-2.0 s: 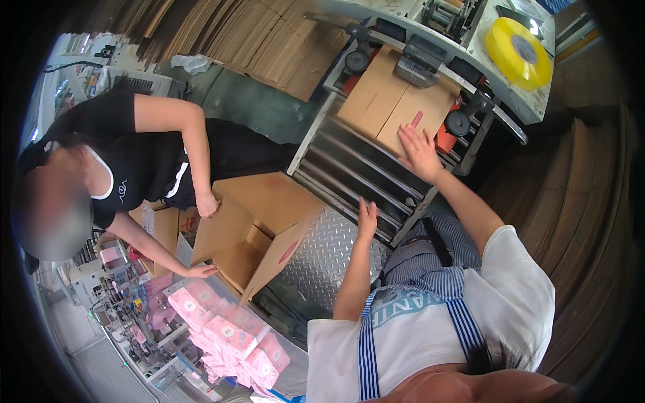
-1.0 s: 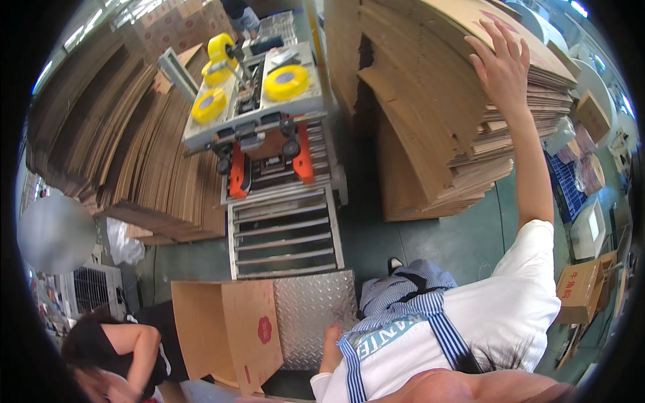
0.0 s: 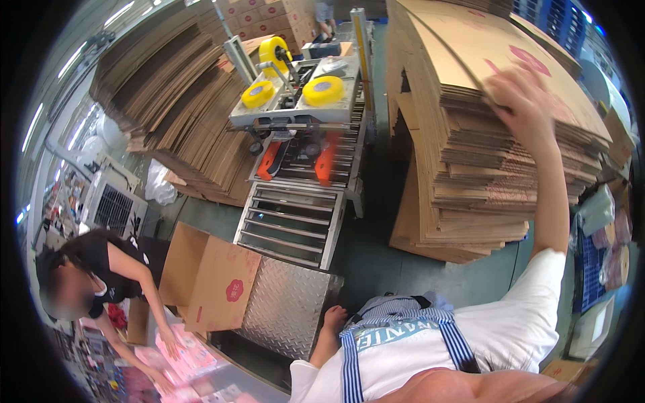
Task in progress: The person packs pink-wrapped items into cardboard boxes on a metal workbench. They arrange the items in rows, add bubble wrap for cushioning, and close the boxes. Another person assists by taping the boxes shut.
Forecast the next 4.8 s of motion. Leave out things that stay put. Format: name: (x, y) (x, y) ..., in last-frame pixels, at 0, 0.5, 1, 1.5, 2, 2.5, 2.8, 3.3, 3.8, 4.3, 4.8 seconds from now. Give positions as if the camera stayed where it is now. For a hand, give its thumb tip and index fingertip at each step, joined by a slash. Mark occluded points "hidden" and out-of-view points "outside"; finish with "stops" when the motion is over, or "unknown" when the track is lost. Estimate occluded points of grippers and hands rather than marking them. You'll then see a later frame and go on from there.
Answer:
brown cardboard box with red logo: (504, 65) (386, 165) (243, 301) (232, 303) (256, 300) (248, 296) (257, 307) (252, 271) (268, 297) (262, 318) (236, 317)
left hand: (341, 307)/(342, 306) (290, 263)/(266, 259) (237, 323)/(235, 327) (218, 325)/(216, 335) (259, 312)/(258, 307) (269, 321)/(259, 315) (246, 351)/(231, 353) (247, 320)/(252, 319) (276, 346)/(269, 348) (269, 366)/(268, 366) outside
right hand: (495, 103)/(489, 79) (520, 264)/(526, 256) (268, 257)/(250, 239) (282, 285)/(280, 282) (310, 279)/(299, 269) (242, 257)/(235, 253) (283, 228)/(289, 232) (273, 194)/(277, 203) (295, 224)/(286, 211) (282, 252)/(278, 242) (262, 398)/outside

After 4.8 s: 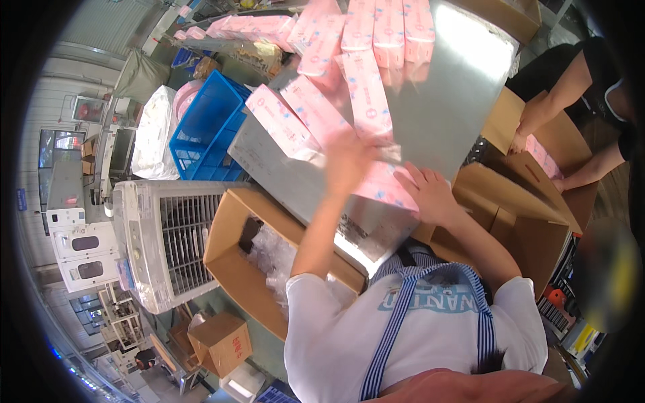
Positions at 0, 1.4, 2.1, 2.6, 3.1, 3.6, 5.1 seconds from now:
row of five pink tissue packs: (338, 136) (339, 162) (399, 215) (492, 226) (491, 227) (483, 221) (482, 226)
left hand: (376, 155)/(367, 132) (287, 191)/(287, 188) (297, 191)/(323, 194) (456, 193)/(449, 194) (458, 245)/(461, 222) (452, 251)/(449, 247) (426, 227)/(422, 212)
right hand: (414, 211)/(407, 173) (415, 109)/(414, 100) (486, 185)/(472, 197) (535, 229)/(537, 226) (493, 254)/(507, 234) (470, 230)/(470, 212) (436, 221)/(436, 213)

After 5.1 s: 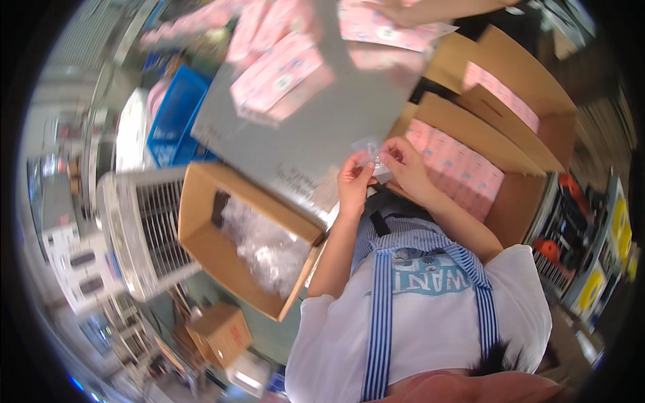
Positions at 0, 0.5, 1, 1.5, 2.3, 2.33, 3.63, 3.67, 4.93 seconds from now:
small clear plastic pieces: (371, 159) (425, 167) (249, 226) hidden hidden hidden hidden hidden hidden
pair of pink tissue packs: hidden (304, 53) (304, 53) (304, 53) (352, 51) (355, 52) (443, 167) (437, 164) (430, 156)
left hand: (374, 166)/(368, 152) (427, 167)/(421, 159) (257, 224)/(238, 227) (279, 218)/(265, 221) (332, 52)/(322, 37) (331, 56)/(322, 42) (425, 173)/(421, 138) (421, 167)/(416, 136) (270, 97)/(249, 77)
right hand: (382, 157)/(382, 150) (450, 160)/(447, 157) (419, 206)/(420, 205) (453, 183)/(453, 178) (427, 142)/(426, 136) (425, 136)/(426, 129) (461, 177)/(458, 179) (453, 171)/(452, 174) (331, 40)/(321, 22)

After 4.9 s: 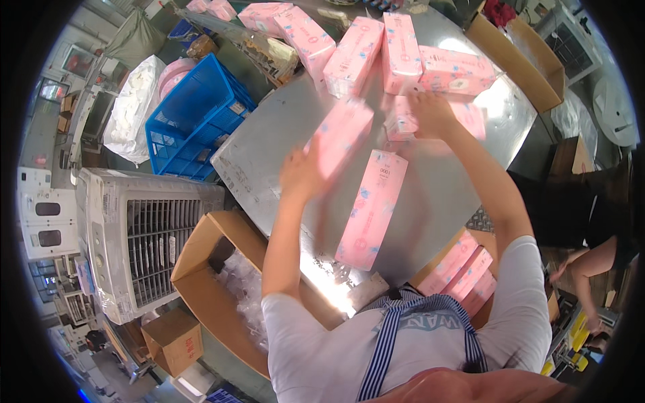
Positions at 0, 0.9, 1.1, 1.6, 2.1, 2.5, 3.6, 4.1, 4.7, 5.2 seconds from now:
brown cardboard box with red logo: (464, 277) (464, 277) (464, 277) (464, 277) (464, 277) (476, 292) (498, 301) (510, 306) (541, 319) (548, 331)
bunch of three pink tissue packs: (373, 166) (421, 234) (477, 271) (480, 304) (480, 302) (494, 311) (494, 311) hidden hidden hidden
left hand: (336, 176)/(315, 135) (355, 232)/(362, 220) (435, 251)/(441, 240) (464, 296)/(464, 282) (456, 296)/(461, 283) (441, 264)/(442, 250) (466, 285)/(461, 261) (478, 279)/(473, 268) (527, 296)/(521, 282) (511, 314)/(507, 304)
right hand: (419, 131)/(416, 104) (480, 255)/(469, 243) (510, 311)/(506, 294) (481, 322)/(495, 319) (485, 305)/(491, 296) (513, 323)/(516, 320) (519, 301)/(528, 294) (518, 307)/(524, 306) (531, 320)/(537, 321) (519, 329)/(528, 327)

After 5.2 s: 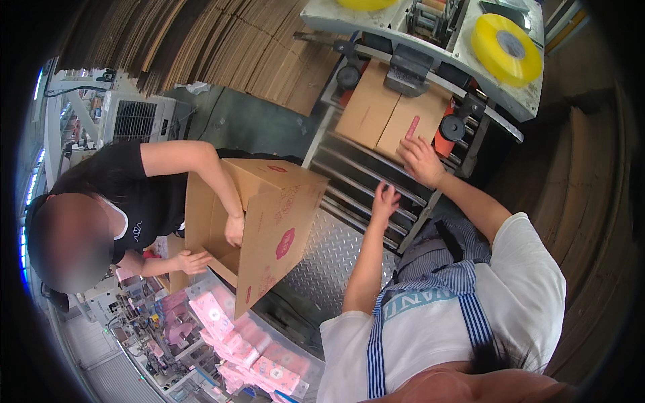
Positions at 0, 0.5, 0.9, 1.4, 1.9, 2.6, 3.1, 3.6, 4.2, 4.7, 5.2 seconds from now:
brown cardboard box with red logo: (393, 113) (412, 110) (412, 110) hidden hidden hidden hidden hidden hidden hidden hidden
brown cardboard box with red logo: hidden hidden hidden hidden hidden (349, 330) (327, 330) (342, 314) (339, 312) stops
left hand: (389, 188)/(383, 183) (372, 284)/(367, 282) (379, 279)/(378, 276) (372, 264)/(374, 262) (410, 274)/(404, 260) (320, 346)/(312, 348) (285, 335)/(282, 335) (310, 319)/(302, 316) (345, 321)/(335, 313) (294, 333)/(286, 331) (311, 331)/(307, 324)
right hand: (410, 165)/(401, 150) (425, 147)/(423, 132) (494, 257)/(499, 258) unknown

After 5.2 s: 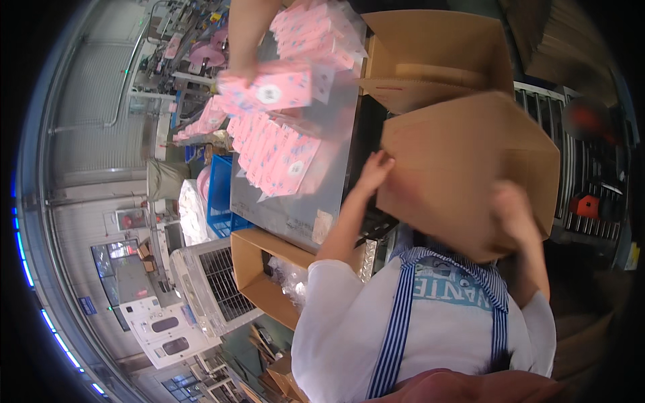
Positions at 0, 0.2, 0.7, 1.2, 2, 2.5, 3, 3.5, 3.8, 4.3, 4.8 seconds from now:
brown cardboard box with red logo: (466, 173) (429, 184) (474, 196) (465, 186) (427, 177) stops
row of five pink tissue packs: (272, 151) (272, 151) (272, 151) (256, 130) (273, 171) (283, 167) (394, 175) (433, 172) (436, 179) (402, 177) (402, 177)
left hand: (398, 152)/(389, 144) (361, 155)/(364, 150) (394, 156)/(386, 145) (276, 96)/(275, 97) (246, 188)/(258, 192) (253, 191)/(269, 189) (347, 147)/(362, 153) (407, 183)/(404, 163) (414, 206)/(414, 187) (325, 202)/(322, 194) (316, 254)/(306, 258)
right hand: (503, 201)/(499, 198) (494, 190)/(499, 162) (555, 207)/(560, 200) (522, 190)/(537, 180) (313, 143)/(328, 131) (332, 143)/(342, 145) (503, 158)/(501, 169) (453, 191)/(468, 173) (445, 212)/(462, 192) (454, 166)/(454, 164) (444, 172)/(444, 171)

